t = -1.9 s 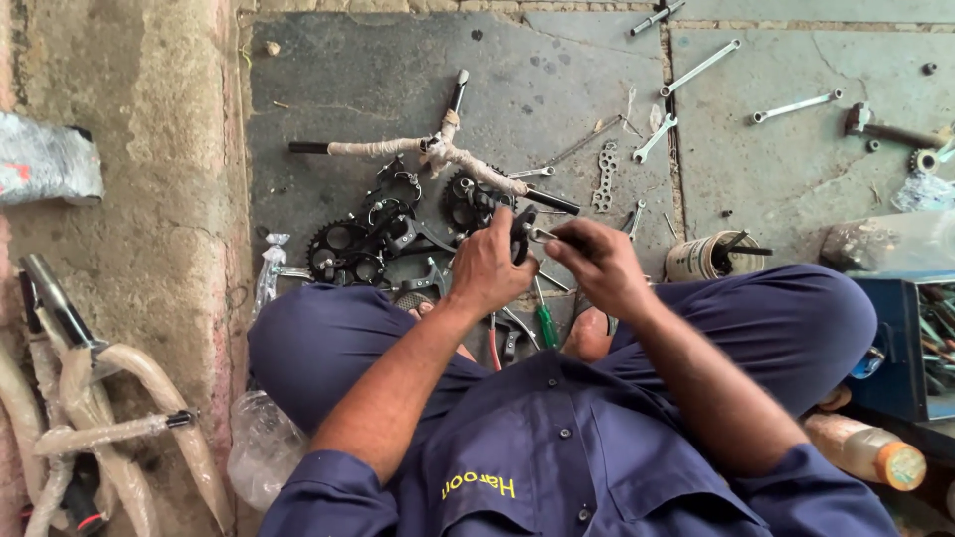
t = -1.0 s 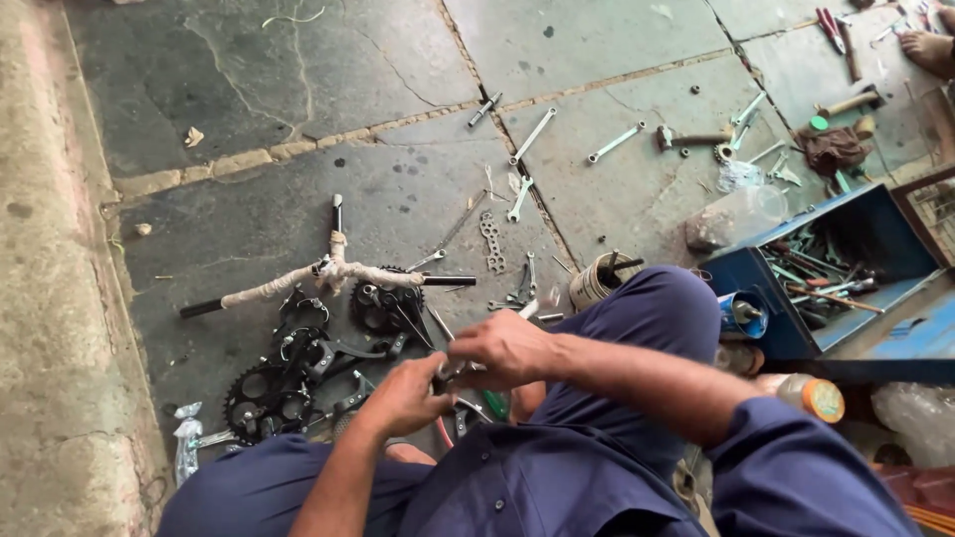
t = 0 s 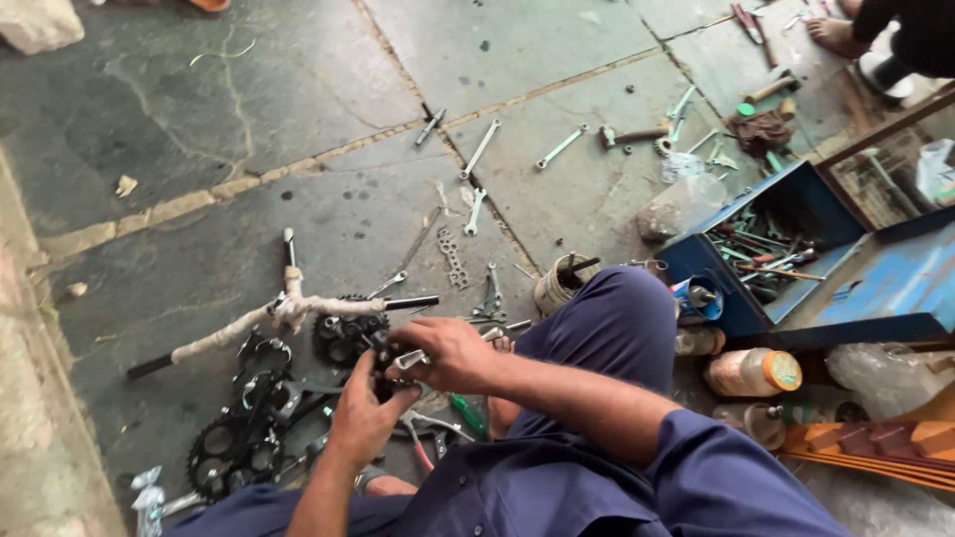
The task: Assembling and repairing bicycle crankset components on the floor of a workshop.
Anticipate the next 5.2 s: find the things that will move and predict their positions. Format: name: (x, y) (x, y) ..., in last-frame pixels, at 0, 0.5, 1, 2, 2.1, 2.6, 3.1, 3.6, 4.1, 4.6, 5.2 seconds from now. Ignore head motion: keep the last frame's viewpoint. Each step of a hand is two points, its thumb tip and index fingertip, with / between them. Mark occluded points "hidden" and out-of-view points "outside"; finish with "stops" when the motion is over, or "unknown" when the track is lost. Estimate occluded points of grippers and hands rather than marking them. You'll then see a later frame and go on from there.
black brake caliper: (384, 365) (361, 383) (338, 381) (350, 392) (342, 388) (341, 393) (340, 386) (333, 427) (164, 512) hidden hidden
black and silver brake caliper: (264, 358) (264, 358) (264, 358) (264, 358) (264, 358) (264, 358) (264, 358) (264, 358) (264, 358) (264, 358) (254, 399)
bent steel socket wrench: (463, 345) (422, 353) (408, 311) (411, 366) (406, 364) (408, 359) (414, 334) (421, 339) (409, 344) (432, 353) (449, 369)
left hand: (418, 391)/(404, 360) (338, 354)/(367, 344) (305, 355)/(342, 340) (335, 358)/(342, 349) (333, 354)/(341, 347) (337, 363)/(342, 357) (338, 356)/(344, 352) (352, 393)/(339, 402) (198, 471)/(200, 477) (285, 427)/(255, 417) (318, 427)/(294, 431)
right hand: (399, 376)/(389, 344) (379, 382)/(358, 352) (365, 381)/(374, 363) (359, 379)/(374, 375) (366, 376)/(374, 378) (357, 380)/(366, 375) (358, 375)/(375, 370) (377, 381)/(391, 368) (382, 358)/(403, 353) (389, 364)/(408, 356) (400, 387)/(414, 377)

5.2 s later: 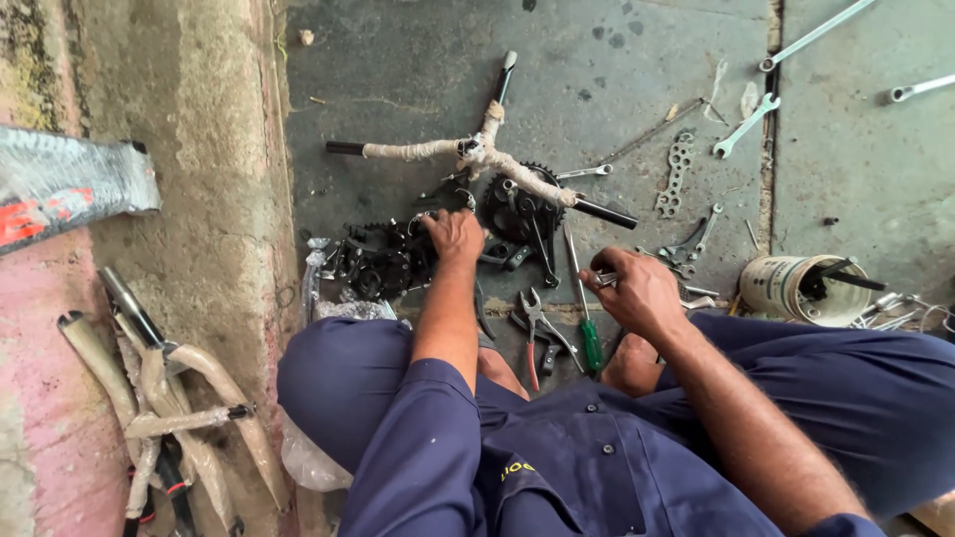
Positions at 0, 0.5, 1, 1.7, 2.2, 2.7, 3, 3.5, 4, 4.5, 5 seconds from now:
black and silver brake caliper: (448, 204) (454, 194) outside (445, 534) outside (489, 492) (487, 512) (493, 478) (367, 454) (354, 330) (347, 396)
bent steel socket wrench: (642, 289) (698, 363) (702, 478) (608, 461) (581, 399) (598, 369) (596, 371) (602, 347) (603, 295) (594, 306) (594, 306)
left hand: (486, 232)/(466, 222) (434, 177)/(433, 176) (493, 276)/(514, 278) (494, 289)/(516, 245) (558, 336)/(549, 295) (571, 343)/(547, 286) (574, 344)/(549, 287) (580, 353)/(552, 279) (496, 266)/(511, 257) (447, 242)/(517, 227) (460, 252)/(516, 231)
right hand: (580, 275)/(599, 269) (588, 258)/(597, 254) (551, 280)/(539, 270) (584, 261)/(581, 263) (580, 263)/(591, 267) (580, 254)/(593, 267) (581, 253)/(604, 264) (579, 248)/(591, 263) (577, 288)/(579, 288) (545, 316)/(548, 309) (540, 316)/(554, 312)

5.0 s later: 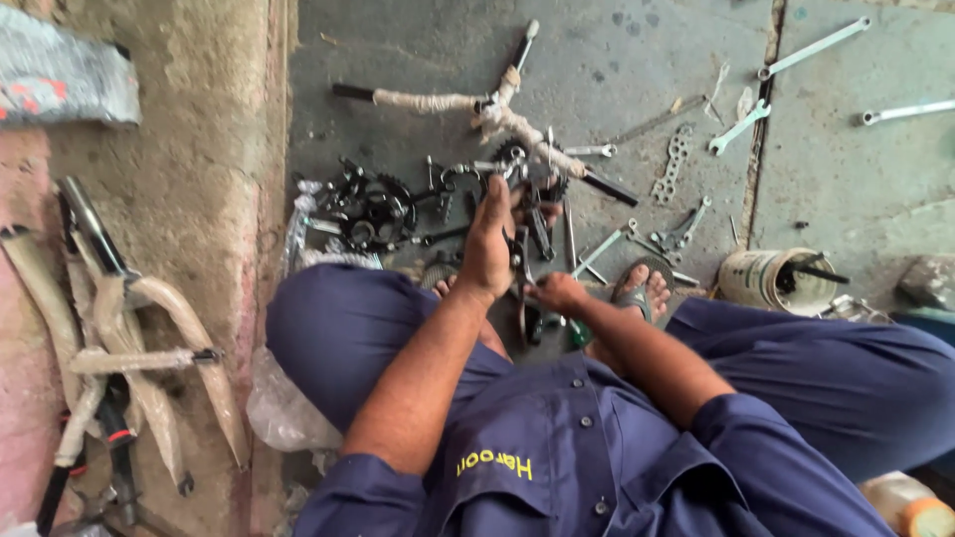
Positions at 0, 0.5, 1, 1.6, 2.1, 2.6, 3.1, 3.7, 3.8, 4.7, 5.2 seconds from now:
black and silver brake caliper: (522, 194) (530, 190) (551, 187) (523, 222) (525, 225) (524, 208) (539, 186) (528, 181) (526, 180) (529, 192) (539, 180)
red-handled pliers: (531, 301) (598, 317) (763, 329) (727, 323) (608, 324) (594, 325) (625, 319) (603, 282) (608, 266) (578, 250) (553, 303)
left hand: (491, 183)/(541, 177) (480, 179)/(545, 167) (521, 192)/(555, 183) (498, 210)/(516, 213) (524, 226)/(524, 200) (520, 226)/(518, 192) (547, 252)/(500, 139) (561, 205)/(502, 161) (601, 286)/(563, 224) (519, 191)/(511, 183) (508, 165)/(516, 165)
right hand: (525, 289)/(538, 287) (595, 256)/(598, 263) (710, 236)/(707, 184) (624, 285)/(620, 265) (601, 262)/(596, 239) (590, 267)/(595, 258) (594, 270)/(612, 244) (581, 274)/(587, 254) (586, 265)/(597, 251) (568, 276)/(563, 281) (555, 243)/(550, 220)

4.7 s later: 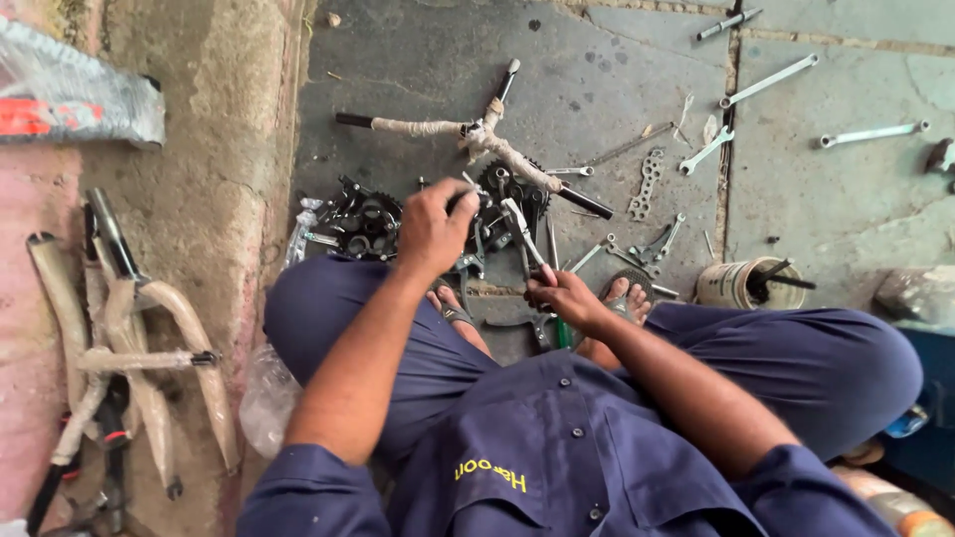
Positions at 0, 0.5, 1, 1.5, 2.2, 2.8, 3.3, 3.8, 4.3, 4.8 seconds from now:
black and silver brake caliper: (489, 201) (493, 185) (499, 210) (460, 175) (453, 152) (461, 156) (463, 157) (467, 160) (460, 158) (456, 160)
red-handled pliers: (527, 242) (501, 286) stops
green-handled screwdriver: (561, 316) (561, 316) (561, 316) (554, 330) (600, 265) (556, 277) (554, 286) (555, 284) (554, 278) (512, 279)
left hand: (474, 191)/(469, 186) (466, 172)/(474, 172) (500, 206)/(486, 193) (474, 179)/(455, 168) (472, 153)/(446, 141) (474, 160)/(454, 144) (475, 161)/(456, 152) (476, 161)/(458, 150) (470, 157)/(452, 147) (444, 147)/(453, 163)
right hand: (530, 283)/(527, 291) (515, 249)/(513, 233) (531, 231)/(531, 218) (549, 347)/(544, 325) (629, 316)/(633, 266) (594, 314)/(591, 271) (596, 309)/(590, 279) (590, 311)/(578, 291) (589, 298)/(577, 281) (537, 275)/(538, 263)

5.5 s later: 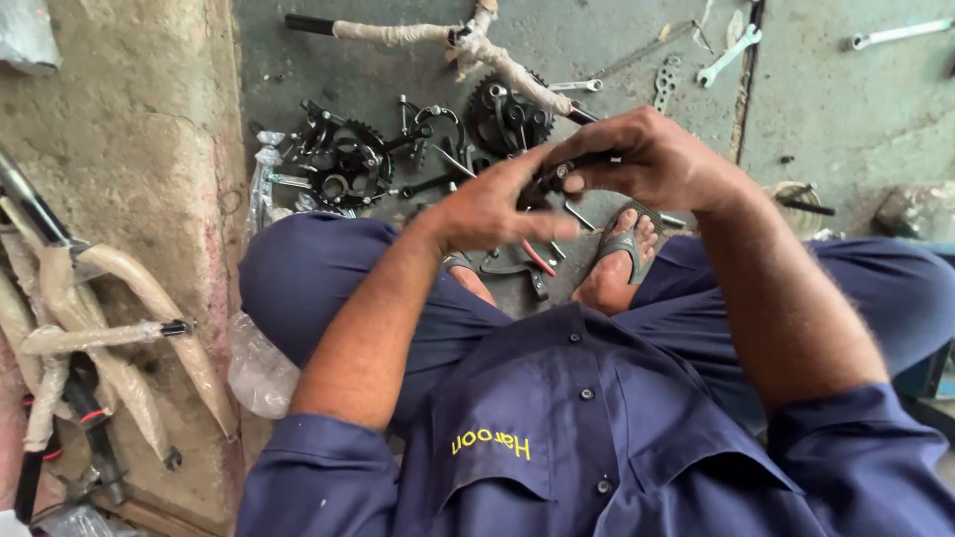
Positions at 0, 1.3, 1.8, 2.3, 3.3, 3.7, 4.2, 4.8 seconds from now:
black and silver brake caliper: (549, 179) (531, 140) (533, 133) (582, 164) (539, 133) (543, 145) (541, 140) (577, 155)
bent steel socket wrench: hidden (570, 213) (593, 245) (777, 243) (759, 269) (613, 264) (620, 227) (653, 213)
left hand: (569, 211)/(571, 135) (538, 178)/(514, 99) (518, 201)/(549, 117) (577, 211)/(600, 131) (535, 150)/(538, 107) (543, 153)/(537, 120) (543, 159)/(547, 142) (572, 175)/(563, 138)
right hand: (569, 190)/(549, 167) (568, 177)/(559, 183) (589, 204)/(587, 211) (619, 157)/(601, 147) (597, 182)/(594, 173) (584, 184)/(570, 186) (594, 181)/(586, 170) (624, 132)/(583, 148)

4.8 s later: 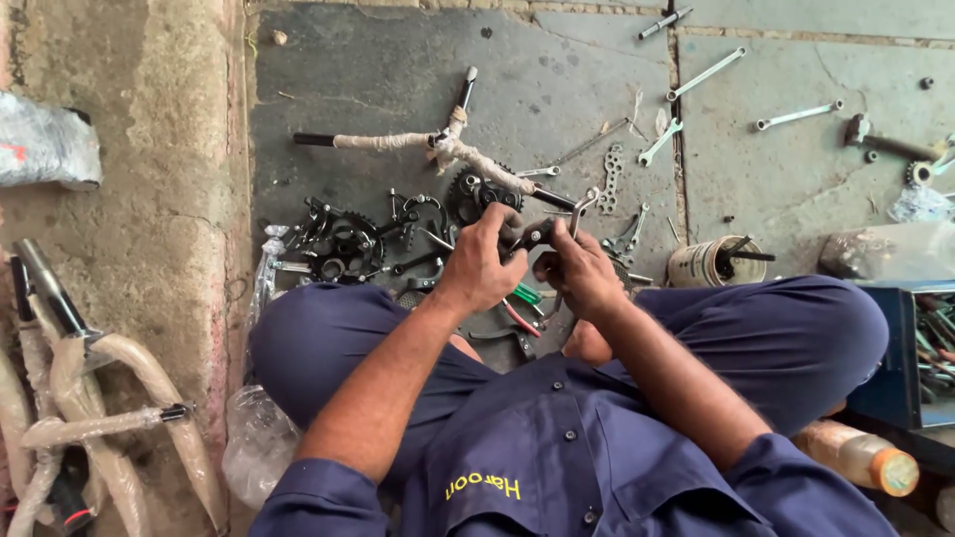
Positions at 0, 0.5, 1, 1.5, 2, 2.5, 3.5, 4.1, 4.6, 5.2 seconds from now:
black and silver brake caliper: (527, 239) (535, 248) (499, 235) (499, 246) (505, 250) (520, 255) (517, 254) (519, 261) (501, 235) (520, 214)
bent steel socket wrench: (571, 246) (563, 222) (574, 217) (561, 265) (561, 273) (601, 241) (581, 281) (606, 279) (613, 266) (658, 218)
left hand: (524, 252)/(514, 225) (540, 276)/(537, 220) (503, 213)/(515, 216) (494, 207)/(511, 219) (514, 222)/(510, 219) (529, 238)/(523, 252) (526, 228)/(516, 234) (534, 254)/(519, 255) (508, 204)/(522, 215) (533, 224)/(537, 199)
right hand: (561, 220)/(532, 235) (543, 224)/(534, 244) (553, 209)/(559, 214) (517, 254)/(520, 282) (525, 254)/(510, 268) (536, 271)/(564, 267) (532, 266)/(531, 276) (528, 287)/(544, 281) (636, 211)/(608, 209) (632, 223)/(622, 191)

